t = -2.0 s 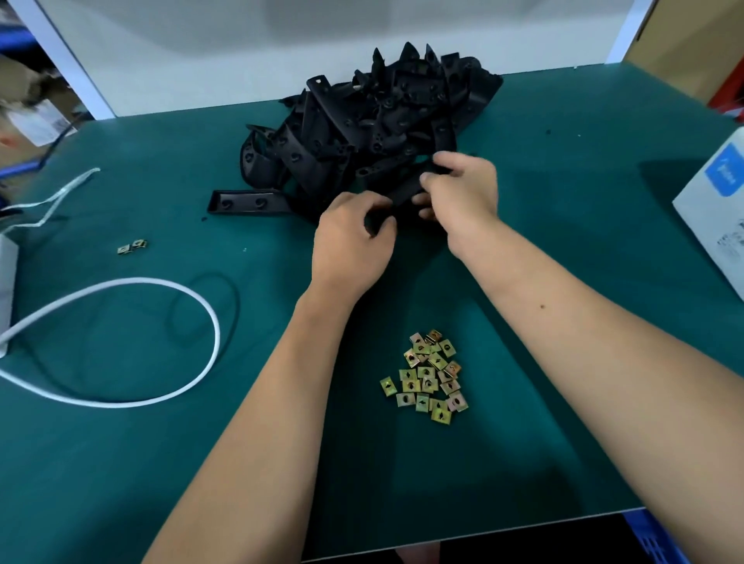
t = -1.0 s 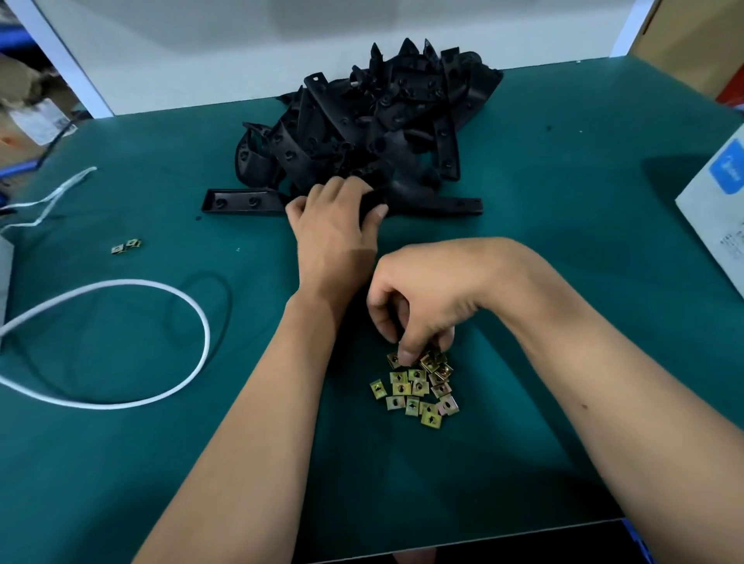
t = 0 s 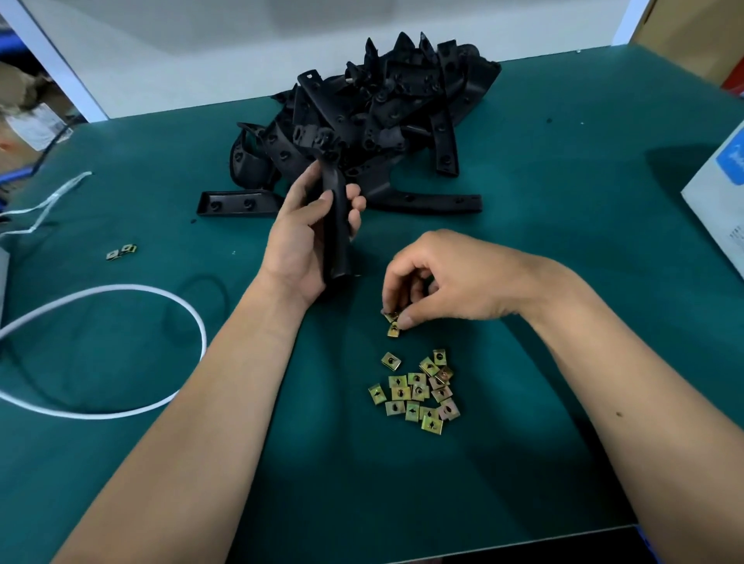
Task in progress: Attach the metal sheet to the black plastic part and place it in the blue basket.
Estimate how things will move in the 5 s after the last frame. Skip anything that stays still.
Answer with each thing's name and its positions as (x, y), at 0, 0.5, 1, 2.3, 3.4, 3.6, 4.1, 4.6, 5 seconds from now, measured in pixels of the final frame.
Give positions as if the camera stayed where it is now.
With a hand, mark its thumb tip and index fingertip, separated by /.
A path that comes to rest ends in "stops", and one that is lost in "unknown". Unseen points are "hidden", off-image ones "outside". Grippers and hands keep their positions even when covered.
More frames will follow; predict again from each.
black plastic part: (335, 200) (335, 220) (337, 248) (347, 259) (349, 267) (350, 271) (315, 237) (332, 251) (348, 269)
small brass metal clip: (392, 317) (379, 293) (388, 258) (398, 219) (399, 233) (399, 239) (338, 182) (376, 214) (403, 252)
small brass metal clip: (394, 331) (394, 331) (394, 331) (394, 331) (394, 331) (394, 331) (391, 275) (388, 221) (396, 214)
left hand: (329, 200)/(326, 165) (326, 196)/(336, 177) (346, 197)/(355, 197) (379, 233)/(371, 208) (390, 239)/(379, 210) (394, 243)/(383, 210) (335, 196)/(327, 203) (353, 206)/(358, 205) (382, 232)/(388, 219)
right hand: (396, 325)/(388, 312) (380, 301)/(375, 287) (394, 264)/(378, 259) (407, 221)/(394, 211) (404, 227)/(410, 202) (403, 233)/(407, 208) (382, 323)/(389, 301) (396, 219)/(388, 231) (401, 208)/(396, 229)

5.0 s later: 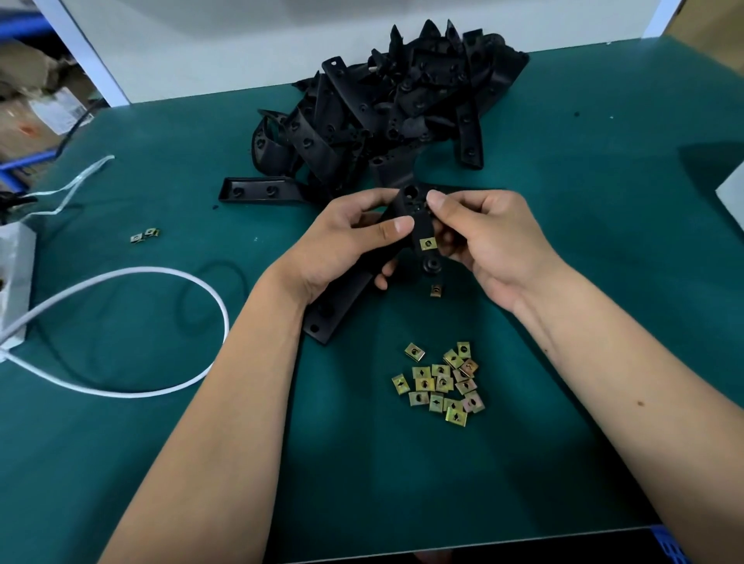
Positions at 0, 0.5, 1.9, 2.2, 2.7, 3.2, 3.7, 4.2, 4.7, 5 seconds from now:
black plastic part: (372, 258) (372, 258) (376, 261) (376, 262) (373, 244) (363, 249) (404, 229) outside outside hidden
small brass metal clip: (429, 202) (431, 205) (421, 209) (421, 210) (403, 181) (391, 191) hidden hidden hidden hidden
left hand: (408, 222)/(413, 210) (409, 223)/(412, 209) (413, 222)/(419, 207) (414, 225)/(421, 206) (401, 196)/(397, 195) (382, 191)/(387, 176) (432, 165)/(434, 152) outside outside outside
right hand: (428, 199)/(423, 219) (433, 191)/(439, 219) (440, 187)/(430, 220) (438, 193)/(435, 228) (418, 205)/(422, 210) (400, 222)/(412, 230) (428, 210)/(449, 218) outside outside outside

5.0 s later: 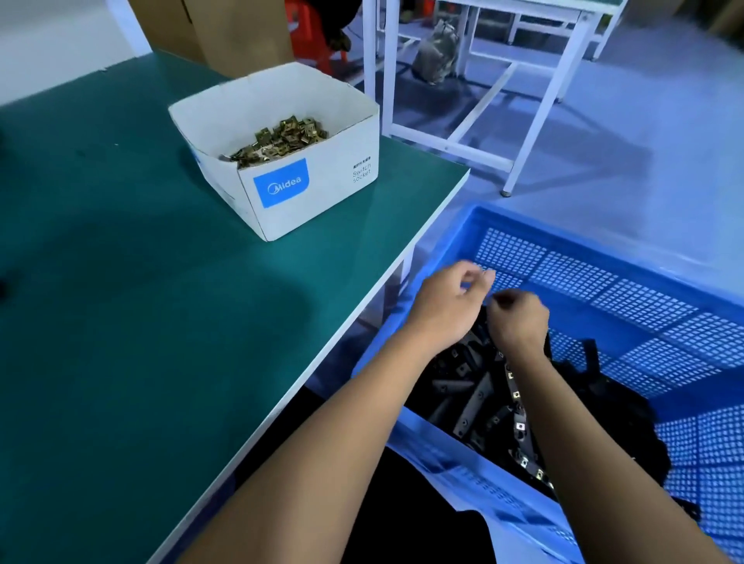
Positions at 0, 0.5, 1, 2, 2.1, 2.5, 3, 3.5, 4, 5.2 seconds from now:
left hand: (489, 273)/(484, 278) (149, 160)/(176, 160) outside outside outside outside outside outside outside outside
right hand: (494, 301)/(489, 305) (219, 203)/(219, 211) outside outside outside outside outside outside outside outside

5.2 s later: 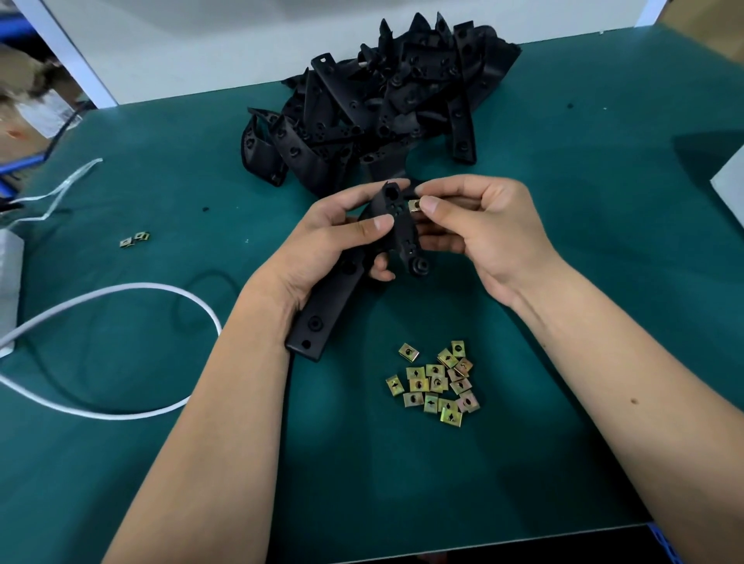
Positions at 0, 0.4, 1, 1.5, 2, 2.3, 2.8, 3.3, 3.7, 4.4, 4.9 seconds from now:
black plastic part: (355, 258) (355, 260) (361, 268) (315, 242) (315, 242) (324, 244) (343, 257) (343, 251) (342, 249) (353, 253) (354, 252)
small brass metal clip: (415, 206) (413, 211) (412, 223) (337, 182) (332, 181) (346, 186) (375, 206) (368, 202) (368, 198) (382, 197) (373, 188)
small brass metal clip: (408, 351) (408, 351) (408, 351) (408, 351) (401, 329) (414, 212) (401, 222) (398, 225) (400, 226) (401, 230) (402, 213)
left hand: (392, 224)/(406, 192) (398, 229)/(411, 194) (409, 236)/(418, 197) (342, 198)/(347, 180) (332, 191)/(334, 185) (346, 198)/(355, 171) (376, 221)/(389, 189) (376, 211)/(381, 185) (368, 209)/(377, 184) (380, 210)/(390, 188) (378, 198)/(385, 194)
right hand: (424, 205)/(418, 198) (421, 211)/(425, 201) (418, 223)/(422, 200) (397, 324)/(400, 313) (401, 336)/(400, 321) (421, 218)/(415, 211) (412, 217)/(396, 220) (405, 223)/(401, 224) (406, 221)/(403, 222) (405, 221)/(411, 210) (383, 218)/(403, 233)

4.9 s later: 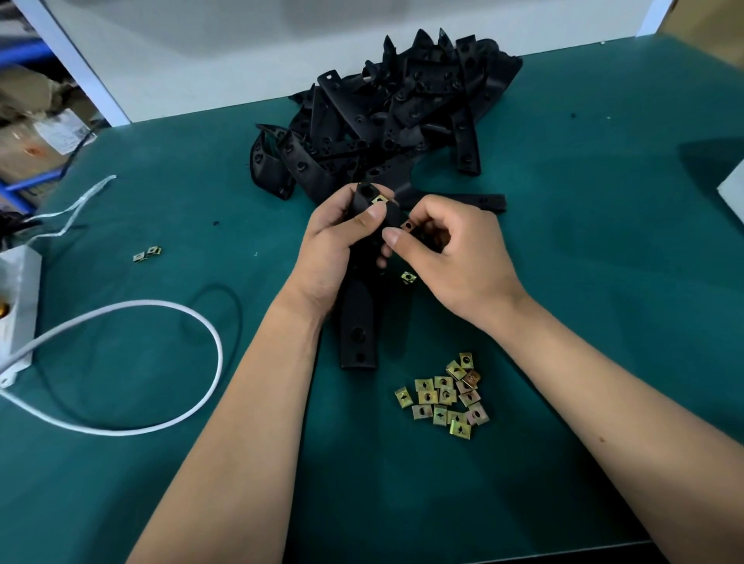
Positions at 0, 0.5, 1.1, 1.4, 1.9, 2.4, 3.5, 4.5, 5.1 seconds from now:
black plastic part: (362, 265) (366, 272) outside outside outside hidden hidden hidden hidden
small brass metal clip: (408, 277) (408, 277) (408, 277) (408, 277) (408, 277) (408, 277) hidden (410, 235) (442, 221)
left hand: (384, 212)/(391, 207) (385, 215)/(389, 219) outside outside outside outside (419, 254)/(409, 247) (393, 234)/(396, 255) (385, 207)/(372, 223)
right hand: (390, 232)/(409, 245) (390, 240)/(409, 256) outside outside outside outside (414, 235)/(420, 241) (414, 246)/(413, 247) (448, 224)/(454, 244)

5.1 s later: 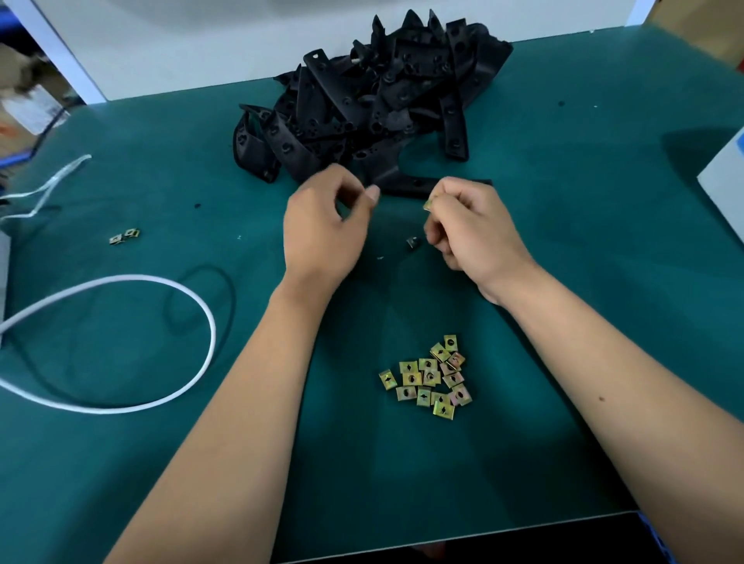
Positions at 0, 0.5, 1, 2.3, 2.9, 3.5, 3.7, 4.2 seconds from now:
black plastic part: (393, 179) (382, 147) (322, 234) (358, 252) (353, 246) (334, 242) (335, 247) (337, 250)
small brass metal clip: (429, 205) (415, 210) (406, 212) (412, 205) (386, 195) (352, 179) (360, 185) (366, 188)
small brass metal clip: (412, 243) (412, 243) (412, 243) hidden hidden (410, 233) (404, 216) (404, 211)
left hand: (372, 189)/(359, 206) (363, 120)/(355, 123) (335, 180)/(347, 200) (386, 203)/(397, 210) (372, 187)/(378, 208) (372, 217)/(358, 198) (378, 223)/(364, 202) (385, 231)/(368, 205)
right hand: (435, 207)/(441, 228) (419, 216)/(408, 203) (408, 221)/(413, 204) (416, 206)/(423, 188) (428, 188)/(421, 185) (413, 235)/(416, 231) (410, 216)/(409, 212) (413, 207)/(405, 214)

